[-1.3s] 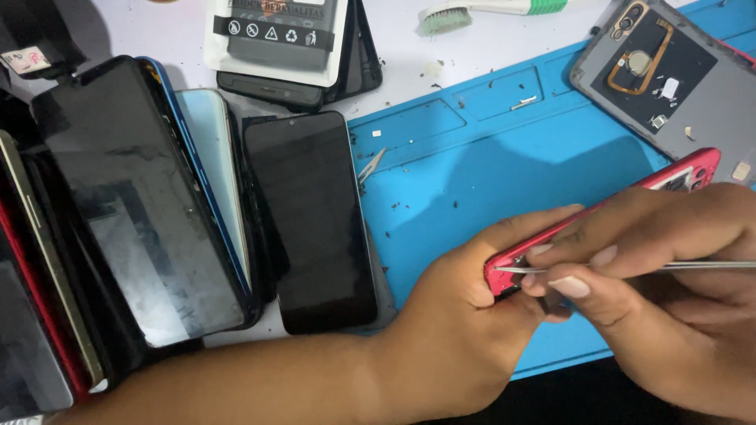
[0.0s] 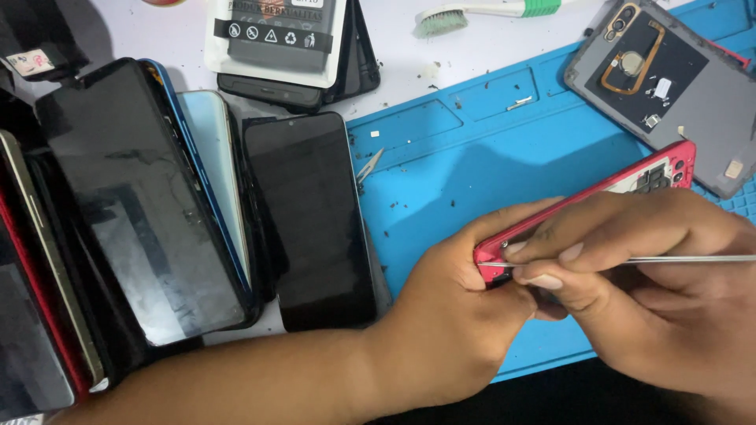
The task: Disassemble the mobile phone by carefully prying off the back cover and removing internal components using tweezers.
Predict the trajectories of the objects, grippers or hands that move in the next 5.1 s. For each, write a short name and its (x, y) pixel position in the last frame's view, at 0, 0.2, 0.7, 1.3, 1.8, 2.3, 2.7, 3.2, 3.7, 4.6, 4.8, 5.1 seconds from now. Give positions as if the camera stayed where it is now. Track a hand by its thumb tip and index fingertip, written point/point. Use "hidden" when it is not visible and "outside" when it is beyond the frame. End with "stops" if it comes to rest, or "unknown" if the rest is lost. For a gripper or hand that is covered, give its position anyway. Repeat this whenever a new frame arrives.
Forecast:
curved metal tweezers: (644, 260) (646, 261) (664, 242) (656, 234) (662, 258) (647, 287) (650, 289) (640, 307) (633, 313) (626, 325) (622, 327) (624, 321)
left hand: (552, 282)/(578, 206) (551, 277)/(582, 201) (559, 285)/(571, 204) (548, 285)/(567, 203) (556, 283)/(579, 204) (563, 274)/(580, 202) (556, 269)/(561, 199) (559, 273)/(566, 200) (568, 276)/(567, 204) (569, 280)/(575, 205) (570, 285)/(572, 206) (559, 276)/(575, 203)
right hand: (533, 270)/(560, 266) (537, 258)/(565, 265) (555, 234)/(590, 243) (538, 243)/(561, 251) (539, 266)/(564, 257) (579, 274)/(632, 256) (567, 283)/(631, 247) (574, 311)/(641, 291) (587, 346)/(580, 293) (561, 340)/(572, 295) (599, 359)/(558, 299) (546, 341)/(562, 267)

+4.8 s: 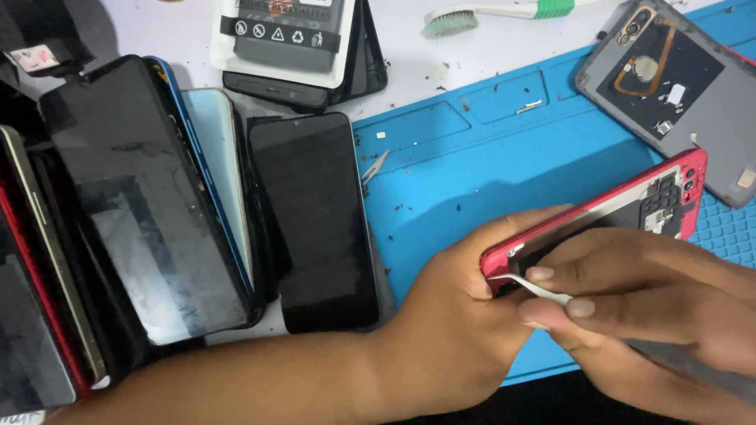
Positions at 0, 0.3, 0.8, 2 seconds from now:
opened red smartphone: (597, 221) (600, 222) (598, 234) (604, 237)
curved metal tweezers: (631, 340) (634, 336) outside outside
left hand: (582, 299)/(583, 216) (569, 288)/(586, 213) (566, 285)/(571, 210) (575, 294)/(577, 217)
right hand: (606, 371)/(566, 310) (552, 351)/(572, 279) (695, 182)/(664, 211) (731, 162)/(699, 185)

